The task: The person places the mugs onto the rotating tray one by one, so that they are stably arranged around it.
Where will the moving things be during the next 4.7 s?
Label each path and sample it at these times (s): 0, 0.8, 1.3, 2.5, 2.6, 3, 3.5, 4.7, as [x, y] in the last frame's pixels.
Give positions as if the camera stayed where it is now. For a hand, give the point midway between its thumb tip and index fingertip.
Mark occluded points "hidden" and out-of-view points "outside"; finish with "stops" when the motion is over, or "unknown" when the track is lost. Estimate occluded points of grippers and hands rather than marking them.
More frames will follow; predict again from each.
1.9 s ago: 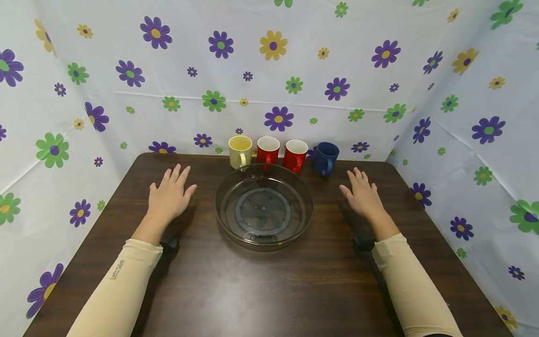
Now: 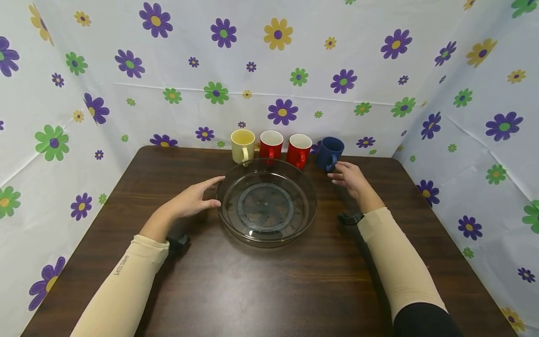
blue mug: [330, 153] [330, 152] [330, 152] [336, 150] [335, 150] [333, 151] [331, 150] [310, 152]

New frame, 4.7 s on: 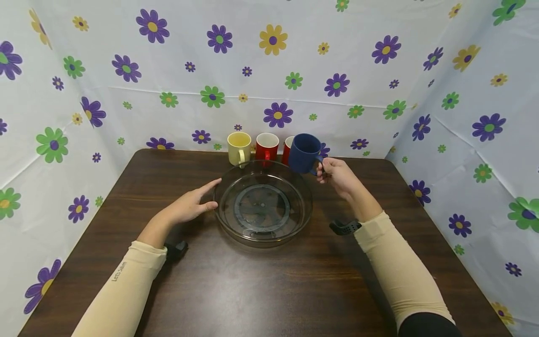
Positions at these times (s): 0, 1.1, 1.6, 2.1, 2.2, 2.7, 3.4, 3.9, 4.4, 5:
blue mug: [305, 154] [279, 161] [272, 167] [269, 172] [268, 173] [267, 172] [265, 172] [263, 171] stops
right hand: [321, 165] [298, 169] [290, 174] [286, 177] [285, 178] [285, 174] [281, 171] stops

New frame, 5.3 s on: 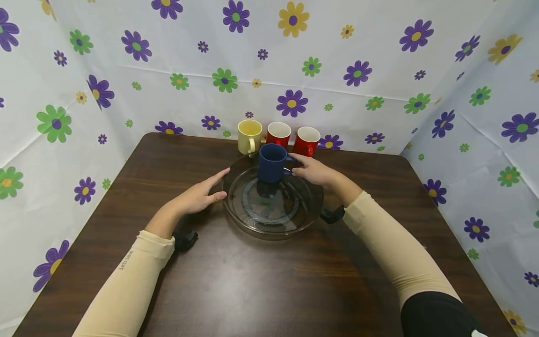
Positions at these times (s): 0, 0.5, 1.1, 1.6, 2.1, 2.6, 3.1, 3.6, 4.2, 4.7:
red mug with white interior: [307, 141] [307, 141] [306, 143] [307, 145] [310, 148] [316, 145] [324, 140] [329, 137] [325, 143] [314, 157]
right hand: [290, 162] [314, 142] [310, 150] [310, 155] [317, 158] [326, 155] [334, 150] [339, 149] [338, 158] [328, 171]

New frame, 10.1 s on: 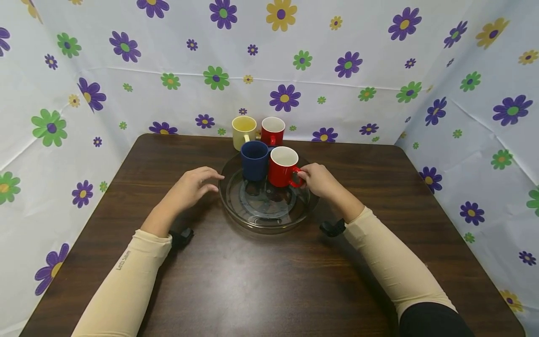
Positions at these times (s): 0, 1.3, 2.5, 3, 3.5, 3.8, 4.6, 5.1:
red mug with white interior: [283, 167] [277, 164] [271, 164] stops
left hand: [218, 184] [220, 198] [222, 200] [223, 199] [218, 186] stops
right hand: [298, 179] [295, 171] [313, 173] [314, 179] [313, 175] [313, 172] [309, 169] [297, 151]

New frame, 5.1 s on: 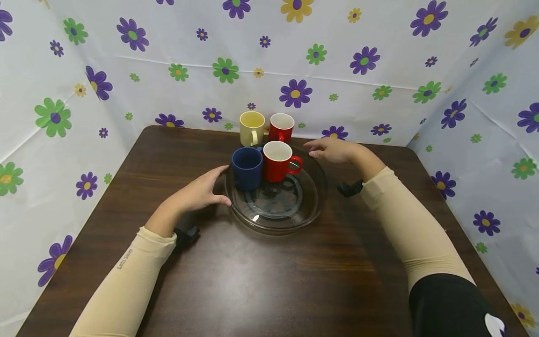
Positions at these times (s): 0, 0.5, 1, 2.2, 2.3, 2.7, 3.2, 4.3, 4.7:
red mug with white interior: [281, 127] [281, 127] [281, 127] [289, 131] [291, 131] [292, 130] [304, 126] [314, 128] [316, 134]
right hand: [307, 150] [284, 140] [285, 142] [302, 142] [303, 142] [306, 140] [317, 134] [330, 137] [335, 145]

